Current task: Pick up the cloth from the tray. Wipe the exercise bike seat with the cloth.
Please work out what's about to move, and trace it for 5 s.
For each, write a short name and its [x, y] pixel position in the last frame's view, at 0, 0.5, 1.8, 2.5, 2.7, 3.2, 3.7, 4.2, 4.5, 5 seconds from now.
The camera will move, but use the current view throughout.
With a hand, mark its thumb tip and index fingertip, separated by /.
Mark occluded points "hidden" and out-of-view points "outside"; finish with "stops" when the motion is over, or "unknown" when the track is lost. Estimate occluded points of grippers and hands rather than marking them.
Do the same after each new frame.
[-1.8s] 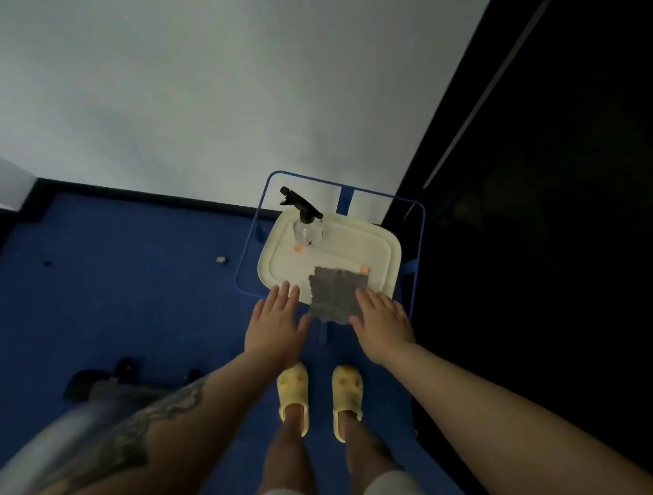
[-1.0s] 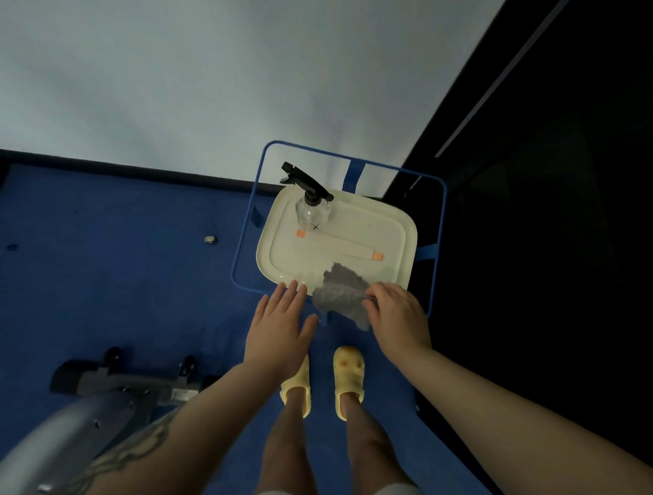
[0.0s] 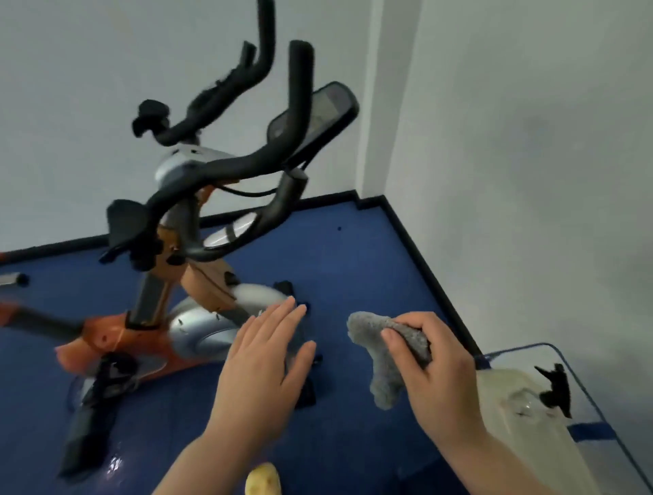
grey cloth: [384, 349] [57, 404] outside outside outside outside outside outside outside outside
left hand: [312, 345]/[307, 303] outside outside outside outside outside outside outside outside outside
right hand: [386, 331]/[392, 332] [21, 396]/[33, 388] outside outside outside outside outside outside outside outside

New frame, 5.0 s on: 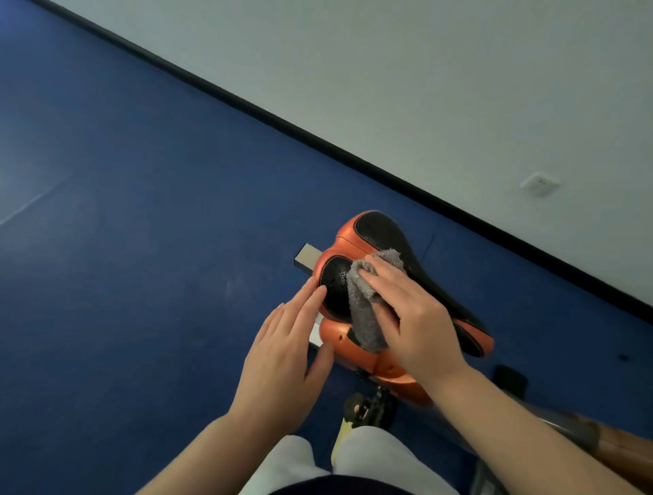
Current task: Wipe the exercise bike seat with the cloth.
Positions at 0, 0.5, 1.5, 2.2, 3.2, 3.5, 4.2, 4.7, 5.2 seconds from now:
grey cloth: [366, 296] [378, 302] [344, 258] [387, 274] [421, 301] [423, 297] [451, 302] [431, 287] [408, 268]
left hand: [333, 336]/[329, 284] [324, 334]/[320, 278] [311, 322]/[315, 264] [336, 315]/[343, 262] [406, 306]/[385, 252] [394, 269]/[369, 223] [387, 269]/[359, 231] [390, 273]/[358, 222] [377, 264]/[353, 221]
right hand: [377, 299]/[366, 268] [390, 307]/[379, 276] [320, 288]/[320, 257] [346, 297]/[361, 261] [417, 324]/[426, 286] [422, 312]/[427, 276] [450, 304]/[449, 272] [438, 269]/[430, 269] [412, 253]/[417, 230]

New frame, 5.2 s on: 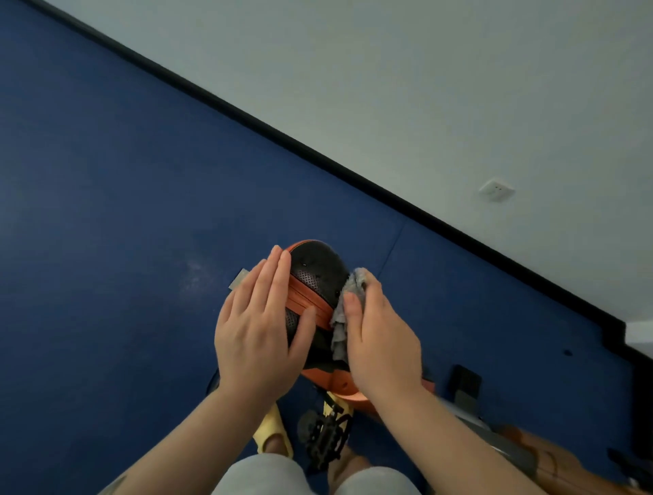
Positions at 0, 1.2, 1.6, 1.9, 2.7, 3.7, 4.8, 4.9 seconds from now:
grey cloth: [345, 308] [299, 278] [288, 274] [312, 291] [339, 316] [353, 291] [375, 331] [395, 347]
left hand: [309, 307]/[284, 256] [286, 301]/[273, 267] [281, 301]/[270, 269] [277, 300]/[270, 267] [282, 288]/[282, 255] [298, 294]/[296, 254] [333, 310]/[350, 276] [336, 312]/[351, 276]
right hand: [347, 294]/[357, 263] [295, 266]/[281, 231] [282, 267]/[271, 228] [306, 296]/[294, 250] [332, 330]/[329, 273] [355, 273]/[346, 253] [370, 302]/[362, 290] [390, 323]/[377, 322]

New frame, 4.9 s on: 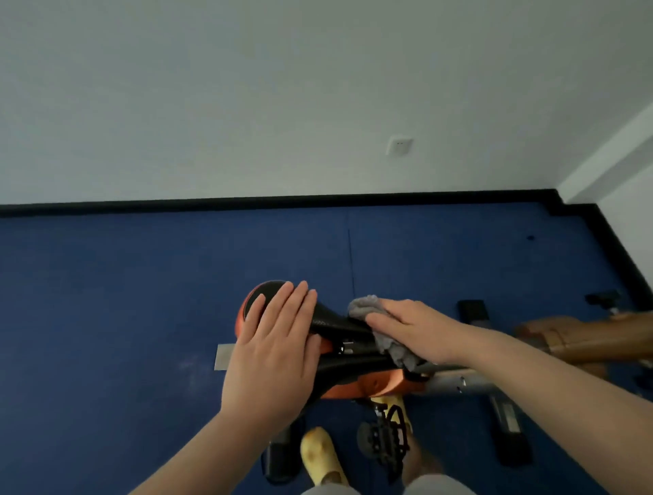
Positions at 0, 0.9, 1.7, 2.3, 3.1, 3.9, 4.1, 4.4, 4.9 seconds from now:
grey cloth: [381, 329] [411, 332] [370, 348] [325, 371] [321, 368] [314, 393] [291, 407] [316, 412] [278, 416]
left hand: [313, 333]/[309, 294] [311, 331]/[311, 293] [304, 323]/[310, 290] [289, 331]/[312, 296] [286, 330]/[310, 299] [288, 328]/[313, 304] [301, 314]/[329, 318] [302, 315]/[338, 332] [305, 313]/[335, 330]
right hand: [363, 312]/[356, 317] [414, 323]/[412, 308] [400, 336]/[428, 356] [354, 358]/[359, 354] [345, 361]/[365, 357] [333, 390]/[333, 381] [306, 407]/[315, 404] [324, 420]/[339, 419] [279, 409]/[301, 411]

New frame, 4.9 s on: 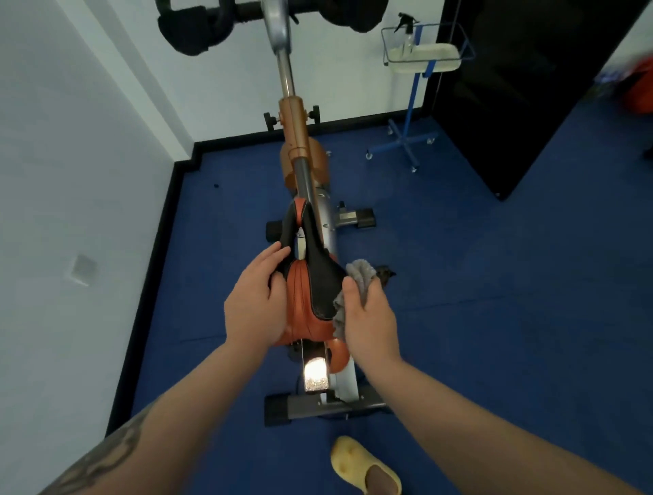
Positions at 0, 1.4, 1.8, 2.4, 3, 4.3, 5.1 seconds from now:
grey cloth: [354, 284] [315, 309] [291, 315] [308, 318] [332, 320] [338, 281] [338, 277]
left hand: [275, 270]/[289, 245] [284, 268]/[301, 251] [290, 271]/[306, 244] [285, 268]/[309, 244] [284, 267]/[307, 245] [282, 265]/[283, 234] [269, 277]/[269, 256]
right hand: [349, 279]/[349, 270] [306, 303]/[353, 296] [280, 306]/[331, 328] [301, 304]/[351, 329] [323, 308]/[366, 329] [324, 282]/[344, 260] [329, 282]/[340, 276]

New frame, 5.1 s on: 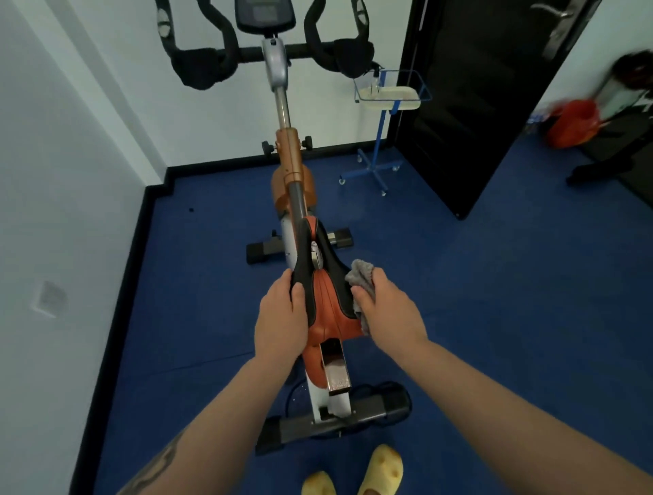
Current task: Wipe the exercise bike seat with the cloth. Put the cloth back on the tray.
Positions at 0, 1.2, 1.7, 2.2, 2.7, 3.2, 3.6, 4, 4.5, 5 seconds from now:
grey cloth: [359, 281] outside [618, 198] [561, 118] [517, 68] [462, 42] [443, 37] [426, 49] [401, 75] [388, 97]
left hand: [298, 284]/[292, 267] [558, 297]/[532, 272] [547, 199]/[523, 185] [515, 125]/[497, 120] [486, 71]/[473, 68] [434, 45]/[425, 44] [420, 45]/[413, 47] [409, 49]/[403, 54] [389, 72]/[384, 78] [378, 86]/[374, 92]
right hand: [353, 285]/[359, 281] outside/[644, 279] [618, 206]/[606, 192] [558, 125]/[551, 115] [517, 73]/[510, 67] [459, 45]/[455, 39] [442, 38]/[437, 34] [427, 50]/[423, 49] [402, 75]/[400, 75] [392, 97]/[388, 97]

